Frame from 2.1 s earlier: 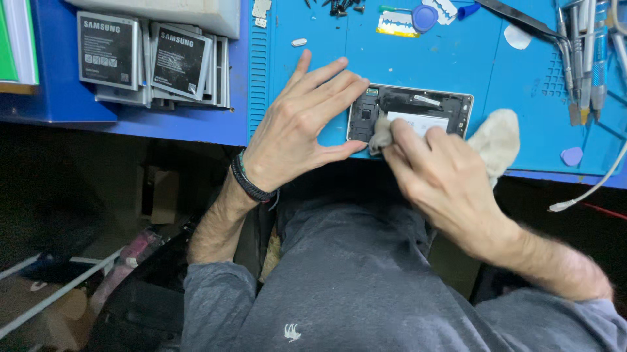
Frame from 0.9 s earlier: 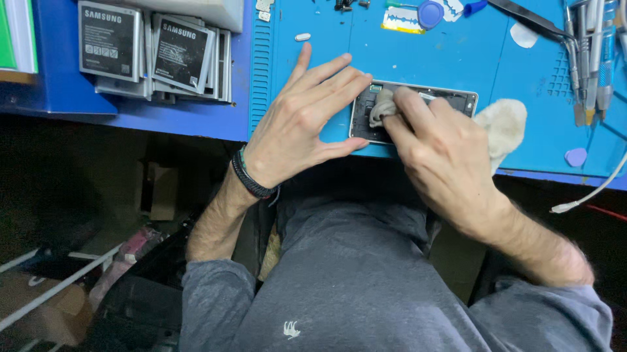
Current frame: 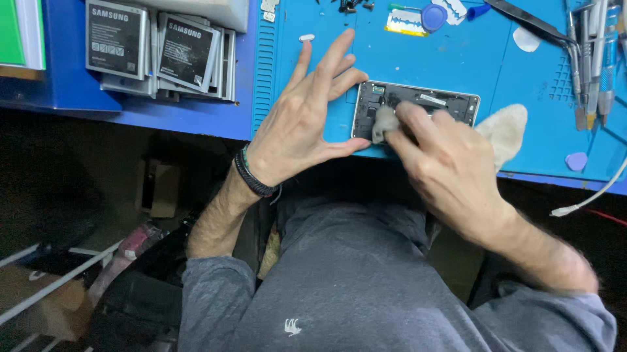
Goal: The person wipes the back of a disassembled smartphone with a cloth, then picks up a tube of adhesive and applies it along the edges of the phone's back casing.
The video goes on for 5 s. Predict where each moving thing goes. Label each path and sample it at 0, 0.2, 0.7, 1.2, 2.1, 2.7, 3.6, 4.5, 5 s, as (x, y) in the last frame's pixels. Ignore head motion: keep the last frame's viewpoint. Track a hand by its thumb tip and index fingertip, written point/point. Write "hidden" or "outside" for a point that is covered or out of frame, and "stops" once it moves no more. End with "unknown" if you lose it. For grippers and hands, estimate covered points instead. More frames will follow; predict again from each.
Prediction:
grey cleaning cloth: (498, 135) (499, 139) (482, 118) (479, 119) (484, 145) (529, 162) (514, 161) (494, 175) (457, 134)
left hand: (372, 147)/(345, 41) (372, 146)/(349, 40) (362, 144)/(351, 43) (355, 141)/(351, 43) (365, 144)/(365, 64) (367, 143)/(367, 64) (367, 140)/(366, 68) (395, 149)/(394, 58) (412, 146)/(418, 67)
right hand: (408, 131)/(399, 128) (418, 145)/(397, 132) (398, 145)/(386, 137) (387, 137)/(384, 138) (395, 149)/(388, 151) (424, 169)/(421, 160) (422, 150)/(419, 151) (476, 175)/(472, 172) (457, 177)/(457, 147)

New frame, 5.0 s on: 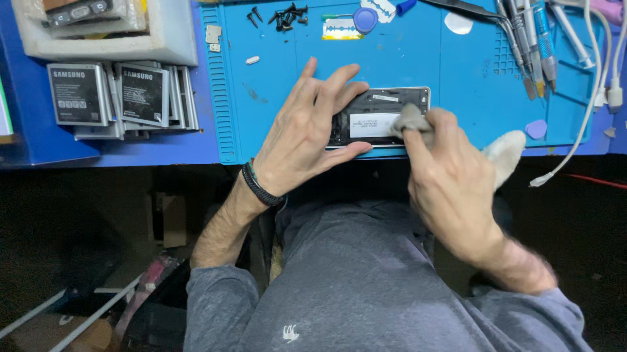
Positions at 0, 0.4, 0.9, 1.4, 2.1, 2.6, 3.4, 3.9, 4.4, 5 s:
grey cleaning cloth: (416, 125) (416, 143) (413, 109) (424, 154) (407, 173) (412, 154) (427, 191) (540, 116) (491, 84) (450, 83)
small white oval phone button: (252, 60) (252, 60) (252, 60) (252, 60) (252, 60) (252, 60) (252, 60) (257, 59) (316, 39) (409, 8)
left hand: (374, 144)/(355, 71) (376, 146)/(358, 77) (377, 145)/(359, 79) (378, 141)/(355, 72) (376, 144)/(356, 70) (377, 145)/(356, 71) (376, 148)/(353, 68) (255, 54)/(247, 59) (381, 38)/(385, 39) (408, 2)/(410, 2)
right hand: (425, 167)/(418, 137) (428, 154)/(418, 135) (426, 133)/(417, 116) (425, 167)/(421, 157) (401, 184)/(398, 181) (411, 161)/(412, 171) (429, 173)/(439, 166) (521, 70)/(554, 55) (463, 42)/(496, 35) (421, 9)/(429, 10)

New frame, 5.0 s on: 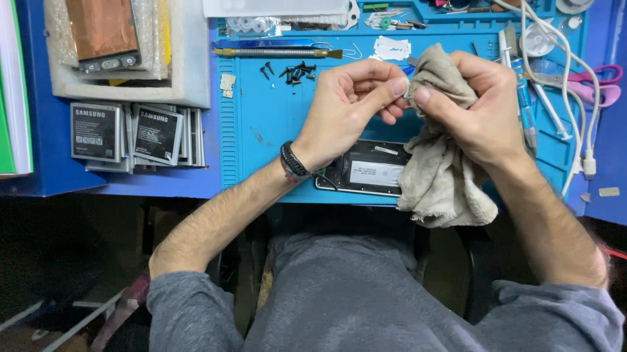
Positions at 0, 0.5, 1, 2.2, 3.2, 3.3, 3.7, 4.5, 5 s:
grey cleaning cloth: (441, 152) (436, 155) (432, 156) (431, 161) (422, 185) (418, 184) (412, 183) (414, 171) (414, 172)
small white oval phone button: (407, 90) hidden hidden (401, 101) (391, 144) (389, 141) (383, 138) hidden hidden
left hand: (406, 86)/(408, 83) (405, 90)/(407, 97) (400, 81)/(402, 88) (399, 96)/(401, 96) (390, 139)/(389, 140) (385, 135)/(387, 137) (381, 133)/(382, 135) (384, 117)/(387, 116) (382, 116)/(386, 116)
right hand: (417, 87)/(424, 87) (418, 83)/(431, 87) (412, 86)/(423, 90) (414, 92)/(426, 99) (402, 139)/(414, 145) (397, 134)/(408, 140) (392, 128)/(405, 135) (395, 110)/(401, 114) (391, 110)/(397, 112)

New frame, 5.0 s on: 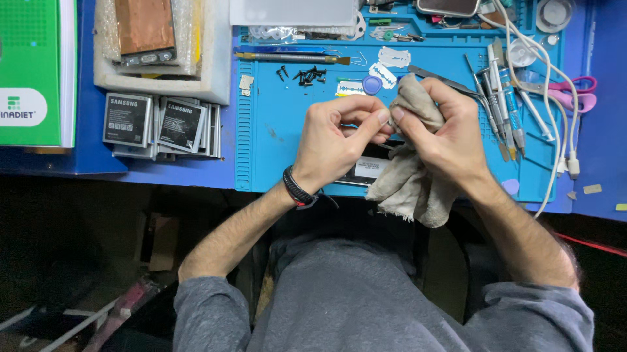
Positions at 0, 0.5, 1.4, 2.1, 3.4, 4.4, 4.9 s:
grey cleaning cloth: (413, 163) (418, 160) (435, 158) (416, 159) (420, 159) (413, 158) (425, 158)
small white oval phone button: hidden (384, 96) (403, 100) hidden hidden hidden (413, 99)
left hand: (385, 110)/(389, 110) (377, 93)/(379, 93) (399, 100)/(400, 105) (402, 99)/(406, 101) (401, 99)/(403, 114) (405, 97)/(404, 111) (404, 96)/(410, 102)
right hand: (393, 107)/(398, 109) (411, 103)/(419, 103) (432, 100)/(437, 102) (421, 92)/(432, 102) (414, 103)/(428, 107) (417, 99)/(438, 110) (426, 107)/(455, 109)

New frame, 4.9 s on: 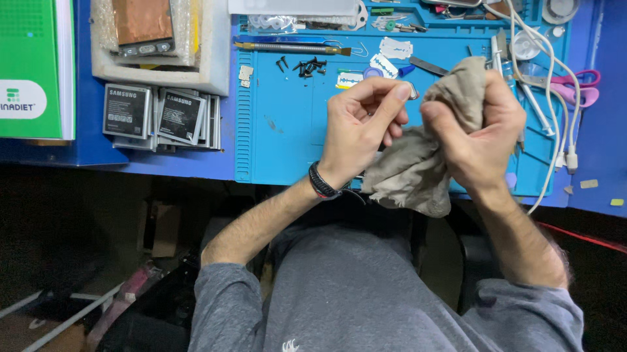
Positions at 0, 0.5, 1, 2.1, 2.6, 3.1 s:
grey cleaning cloth: (423, 152) (424, 153) (427, 148) (423, 153) (414, 164) (509, 165)
left hand: (404, 90)/(410, 96) (405, 103)/(411, 110) (412, 101)/(420, 103) (412, 109)/(415, 116) (389, 97)/(399, 94) (323, 116)/(319, 128)
right hand: (425, 101)/(454, 103) (421, 103)/(431, 94) (436, 91)/(459, 96) (423, 104)/(433, 100) (405, 122)/(431, 127) (532, 94)/(546, 82)

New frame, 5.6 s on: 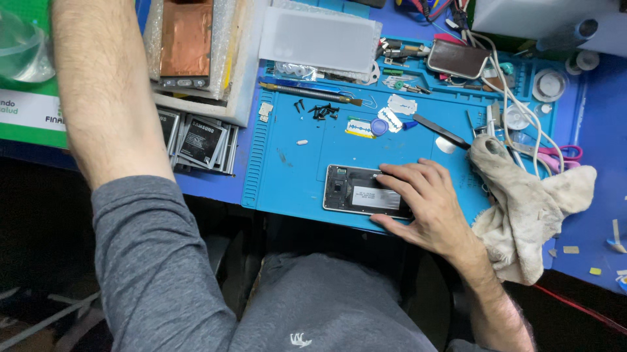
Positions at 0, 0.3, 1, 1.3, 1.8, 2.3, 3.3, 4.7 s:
white and gold adhesive tube: hidden hidden (354, 90) (399, 88) (401, 96) (396, 110) (401, 135) (412, 135)
right hand: (374, 213)/(377, 177) (372, 212)/(377, 177) (455, 140)/(434, 106) (410, 67)/(405, 62) (414, 86)/(411, 76) (392, 122)/(417, 111) (431, 142)/(435, 162) (423, 145)/(445, 154)

